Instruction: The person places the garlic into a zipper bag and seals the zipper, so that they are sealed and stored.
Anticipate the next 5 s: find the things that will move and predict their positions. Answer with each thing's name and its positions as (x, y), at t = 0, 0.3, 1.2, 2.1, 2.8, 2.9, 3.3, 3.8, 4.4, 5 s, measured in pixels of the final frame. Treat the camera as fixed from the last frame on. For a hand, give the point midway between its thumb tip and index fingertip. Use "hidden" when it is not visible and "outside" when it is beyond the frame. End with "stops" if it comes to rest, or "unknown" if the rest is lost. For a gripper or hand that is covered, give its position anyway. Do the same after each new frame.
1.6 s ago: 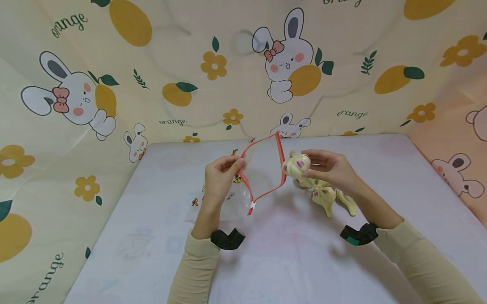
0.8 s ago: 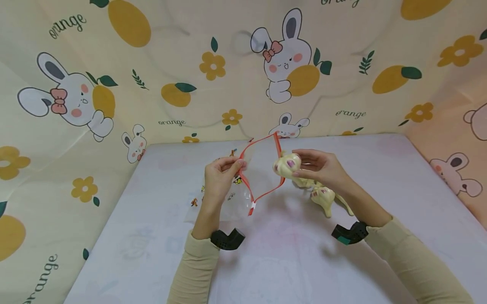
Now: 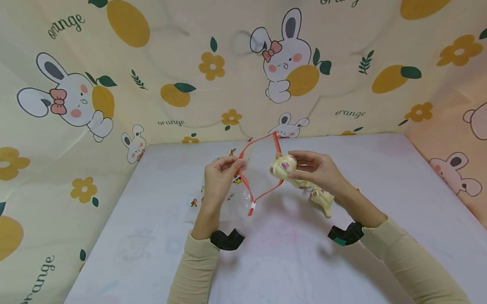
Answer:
right hand: (292, 165) (291, 165) (290, 166) (298, 166) (317, 172) (320, 172) (330, 173) (344, 175) (362, 181) (363, 185)

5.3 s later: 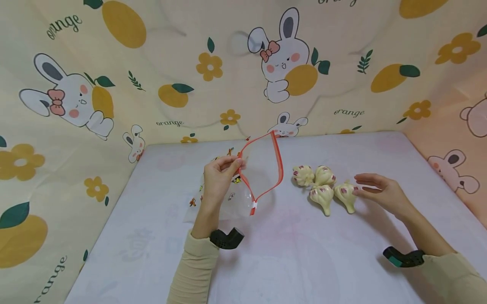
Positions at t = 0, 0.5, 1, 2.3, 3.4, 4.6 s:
garlic bulb: (345, 193) (345, 193) (347, 193) (347, 193) (351, 186) (341, 181)
right hand: (360, 184) (357, 186) (355, 188) (353, 190) (358, 183) (348, 179)

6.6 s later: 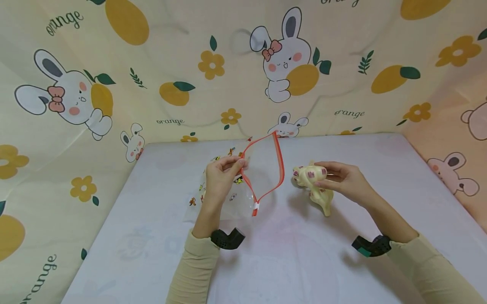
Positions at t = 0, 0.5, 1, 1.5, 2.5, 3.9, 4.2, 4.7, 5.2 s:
garlic bulb: (313, 176) (308, 175) (302, 174) (299, 173) (289, 169) (280, 164) (279, 164) (276, 162) hidden
right hand: (319, 174) (315, 173) (308, 172) (306, 171) (294, 167) (286, 162) (286, 162) (284, 158) (284, 158)

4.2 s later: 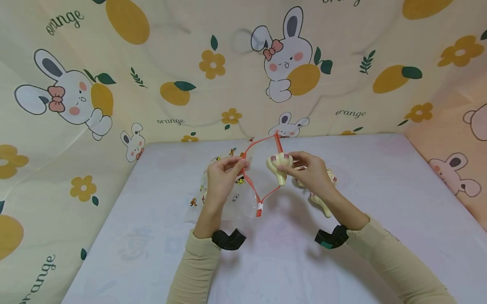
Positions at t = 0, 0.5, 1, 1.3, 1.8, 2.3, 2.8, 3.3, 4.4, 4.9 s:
right hand: (287, 162) (285, 158) (285, 158) (292, 162) (305, 168) (314, 174) (322, 176) (329, 179) (334, 189) (332, 191)

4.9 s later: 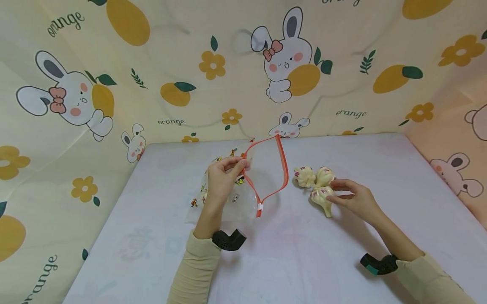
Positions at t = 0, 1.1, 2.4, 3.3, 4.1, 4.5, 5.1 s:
garlic bulb: (323, 197) (319, 199) (321, 199) (320, 194) (317, 185) (315, 184) (312, 179)
right hand: (333, 191) (328, 199) (330, 197) (328, 193) (325, 184) (323, 182) (319, 178)

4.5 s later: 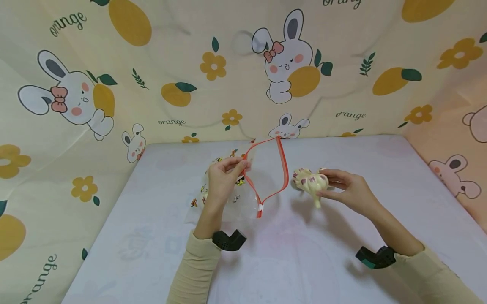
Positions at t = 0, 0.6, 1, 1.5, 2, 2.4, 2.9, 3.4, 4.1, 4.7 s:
garlic bulb: (315, 184) (312, 180) (309, 178) (306, 176) (303, 174) (301, 173) (296, 172) (293, 171) (289, 169) (286, 169)
right hand: (322, 183) (319, 178) (316, 176) (313, 175) (310, 172) (308, 171) (303, 170) (300, 170) (297, 168) (294, 167)

